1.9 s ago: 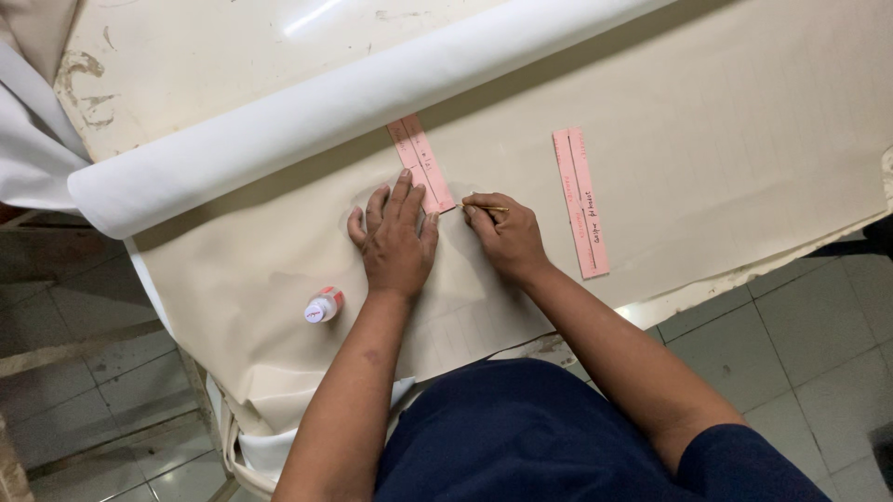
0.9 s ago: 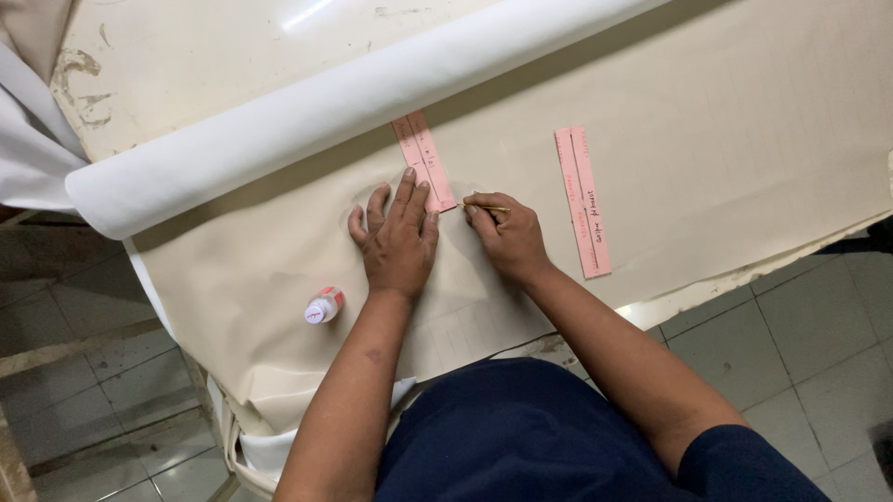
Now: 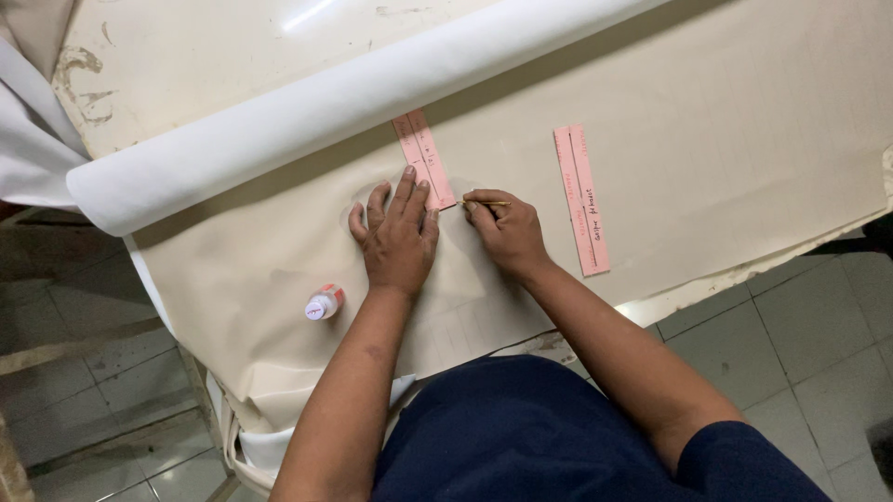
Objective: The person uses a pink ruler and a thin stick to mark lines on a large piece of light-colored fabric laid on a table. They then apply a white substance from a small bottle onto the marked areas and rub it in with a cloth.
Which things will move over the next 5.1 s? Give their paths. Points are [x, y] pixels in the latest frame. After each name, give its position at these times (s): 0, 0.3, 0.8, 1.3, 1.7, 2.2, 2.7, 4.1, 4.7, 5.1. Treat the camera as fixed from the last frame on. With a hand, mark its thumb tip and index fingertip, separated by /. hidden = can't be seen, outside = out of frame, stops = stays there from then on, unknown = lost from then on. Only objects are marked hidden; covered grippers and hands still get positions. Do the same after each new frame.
short pink ruler: [424, 160] [423, 157] [424, 164] [440, 232] [439, 242] [447, 243] [449, 243] [433, 203] stops
thin gold stick: [486, 202] [485, 201] [535, 216] [496, 226] [547, 250] [543, 249] [541, 252] [534, 253] [534, 255] [523, 234]
left hand: [433, 213]/[424, 186] [432, 211]/[423, 185] [431, 228]/[426, 204] [450, 287]/[446, 274] [450, 300]/[443, 293] [455, 303]/[451, 293] [458, 304]/[454, 295] [445, 260]/[441, 246] stops
right hand: [472, 206]/[467, 202] [471, 204]/[466, 198] [519, 222]/[499, 222] [498, 244]/[475, 237] [537, 267]/[522, 258] [534, 267]/[520, 261] [533, 269]/[519, 264] [529, 274]/[514, 270] [530, 276]/[514, 271] [518, 250]/[503, 248]

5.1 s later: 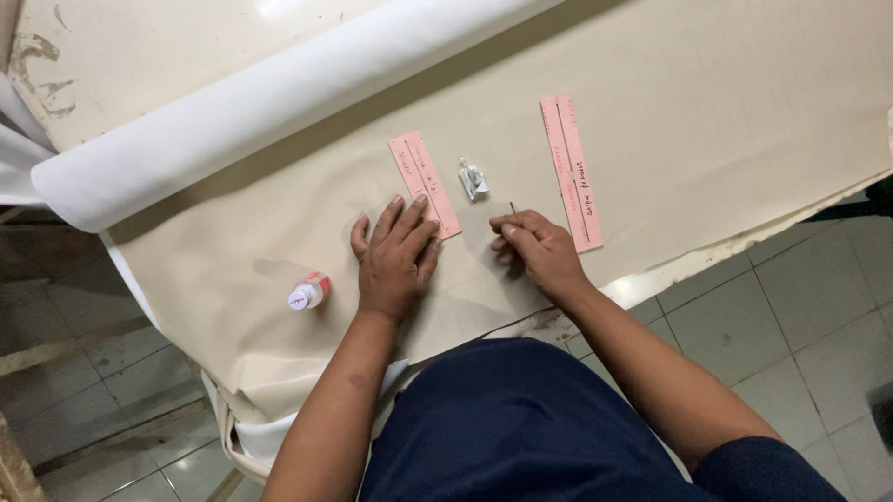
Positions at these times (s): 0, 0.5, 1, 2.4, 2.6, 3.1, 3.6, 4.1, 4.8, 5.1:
short pink ruler: [424, 185] [427, 187] [424, 186] [427, 189] [427, 188] [428, 188] [427, 197] [437, 226] [444, 222] [444, 223]
thin gold stick: [515, 212] [509, 218] [509, 222] [479, 194] [475, 195] [476, 195] [548, 209] [548, 229] [538, 229] [536, 229]
left hand: [437, 243]/[434, 226] [439, 242]/[436, 229] [439, 242]/[434, 229] [442, 244]/[439, 232] [442, 245]/[439, 232] [442, 245]/[439, 232] [439, 254]/[437, 240] [446, 284]/[438, 256] [452, 281]/[446, 261] [451, 280]/[446, 261]
right hand: [510, 229]/[494, 228] [494, 221]/[486, 217] [497, 225]/[487, 223] [463, 196]/[457, 186] [461, 197]/[455, 188] [463, 195]/[455, 187] [535, 211]/[513, 212] [535, 236]/[514, 232] [527, 239]/[510, 234] [524, 240]/[508, 234]

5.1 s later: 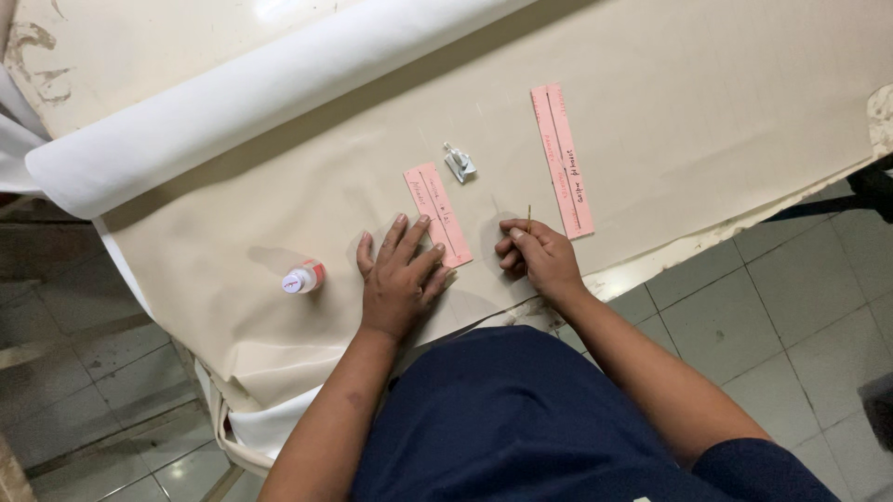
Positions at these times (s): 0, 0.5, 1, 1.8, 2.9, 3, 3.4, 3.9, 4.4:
short pink ruler: [438, 215] [438, 216] [437, 217] [436, 215] [469, 274] stops
thin gold stick: [529, 222] [524, 223] [523, 221] [483, 236] [515, 283] [515, 282] [513, 281] [508, 274] [494, 221]
left hand: [446, 272]/[440, 253] [445, 273]/[440, 255] [446, 273]/[438, 254] [444, 270]/[437, 250] [477, 324]/[460, 270] stops
right hand: [517, 232]/[502, 227] [515, 233]/[500, 228] [514, 233]/[499, 227] [470, 248]/[463, 239] [499, 302]/[500, 299] [499, 301]/[500, 300] [496, 300]/[497, 297] [500, 285]/[499, 291] [489, 223]/[479, 221]

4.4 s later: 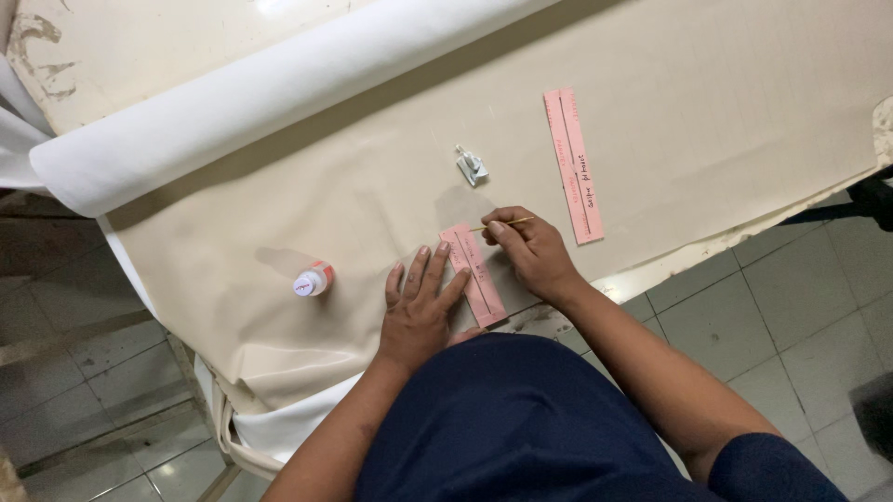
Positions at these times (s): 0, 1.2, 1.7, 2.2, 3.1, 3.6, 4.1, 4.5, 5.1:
short pink ruler: [473, 275] [472, 275] [472, 277] [478, 287] [476, 295] [471, 282] [557, 218] [557, 210] [557, 210]
thin gold stick: [501, 224] [481, 216] [535, 246] [518, 255] [498, 265] [508, 269] [565, 192] [522, 172] [522, 181]
left hand: [484, 326]/[465, 269] [484, 326]/[467, 269] [482, 325]/[466, 267] [478, 317]/[459, 254] [415, 381]/[396, 363] [383, 376]/[369, 349] [373, 347]/[366, 339] [370, 350]/[361, 345] [422, 338]/[406, 309]
right hand: [496, 226]/[485, 224] [479, 216]/[468, 217] [533, 233]/[523, 247] [517, 260]/[508, 252] [477, 284]/[501, 241] [493, 265]/[513, 246] [565, 190]/[563, 179] [521, 169]/[534, 158] [497, 179]/[497, 142]

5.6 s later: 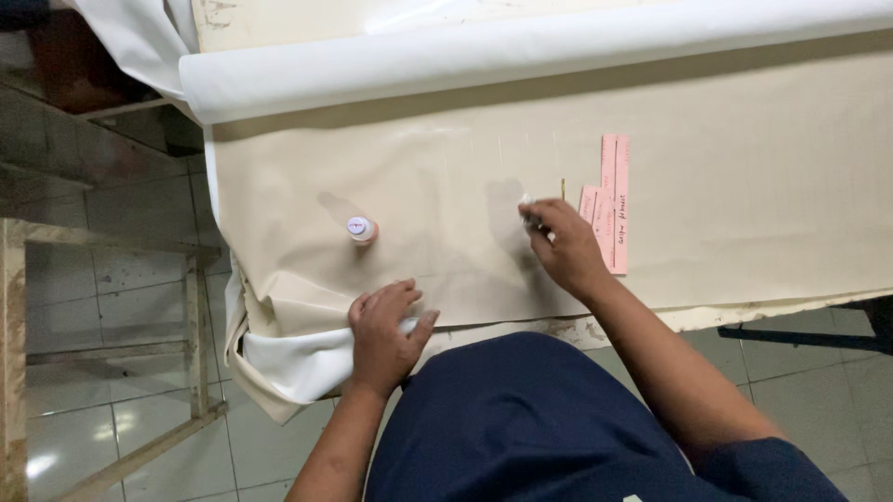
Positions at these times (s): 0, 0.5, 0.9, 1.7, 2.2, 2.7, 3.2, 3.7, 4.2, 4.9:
short pink ruler: [593, 216] [593, 216] [593, 216] [587, 225] [610, 236] stops
small flattened silver-white tube: [532, 218] [516, 290] [509, 281] [592, 250] [637, 243] [629, 244] [631, 245] [629, 243] [626, 242] [637, 238]
small white bottle with red label: [361, 230] [362, 233] [441, 284] stops
left hand: [429, 313]/[413, 293] [386, 237]/[357, 214] [453, 303]/[451, 271] [449, 310]/[441, 278] [445, 308]/[436, 280] stops
right hand: [529, 231]/[523, 213] [514, 295]/[518, 291] [511, 288]/[510, 285] [559, 261]/[601, 247] [615, 241]/[612, 245] [604, 244]/[609, 240] [605, 244]/[611, 243] [605, 245]/[611, 242] [604, 242]/[608, 240] [616, 236]/[618, 223]

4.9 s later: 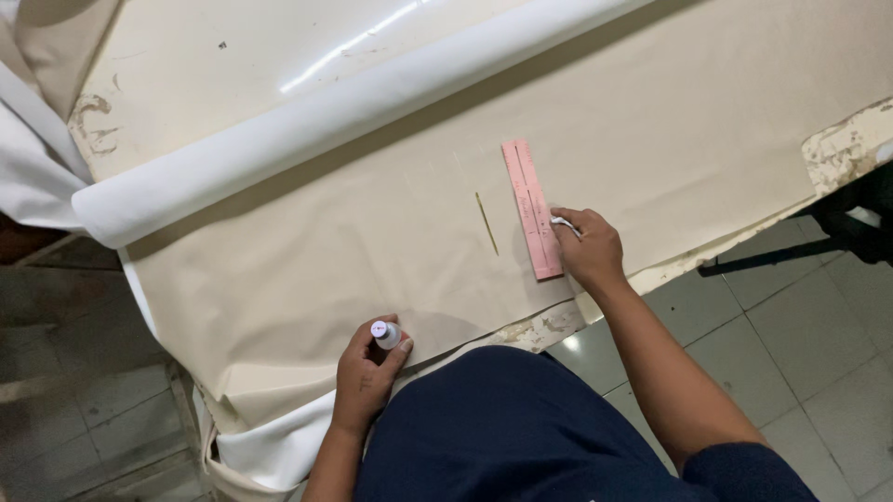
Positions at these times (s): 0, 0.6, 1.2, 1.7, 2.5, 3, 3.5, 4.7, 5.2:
small flattened silver-white tube: [565, 224] [454, 298] [462, 281] [485, 278] [452, 302] [449, 299] [447, 301] [447, 302] [455, 216]
small white bottle with red label: [386, 335] [425, 332] [426, 330] [411, 326] [418, 313] [415, 310] [407, 306] [408, 304] [308, 322]
left hand: [407, 343]/[396, 321] [442, 353]/[437, 309] [443, 352]/[439, 312] [433, 339]/[416, 307] [429, 332]/[412, 298] [415, 326]/[407, 290] [404, 322]/[408, 287] [404, 319]/[410, 291] [344, 311]/[304, 300]
right hand: [553, 225]/[552, 211] [455, 302]/[449, 295] [462, 288]/[454, 276] [489, 280]/[474, 274] [456, 301]/[448, 295] [452, 304]/[442, 291] [449, 303]/[437, 297] [449, 302]/[439, 298] [460, 218]/[456, 215]

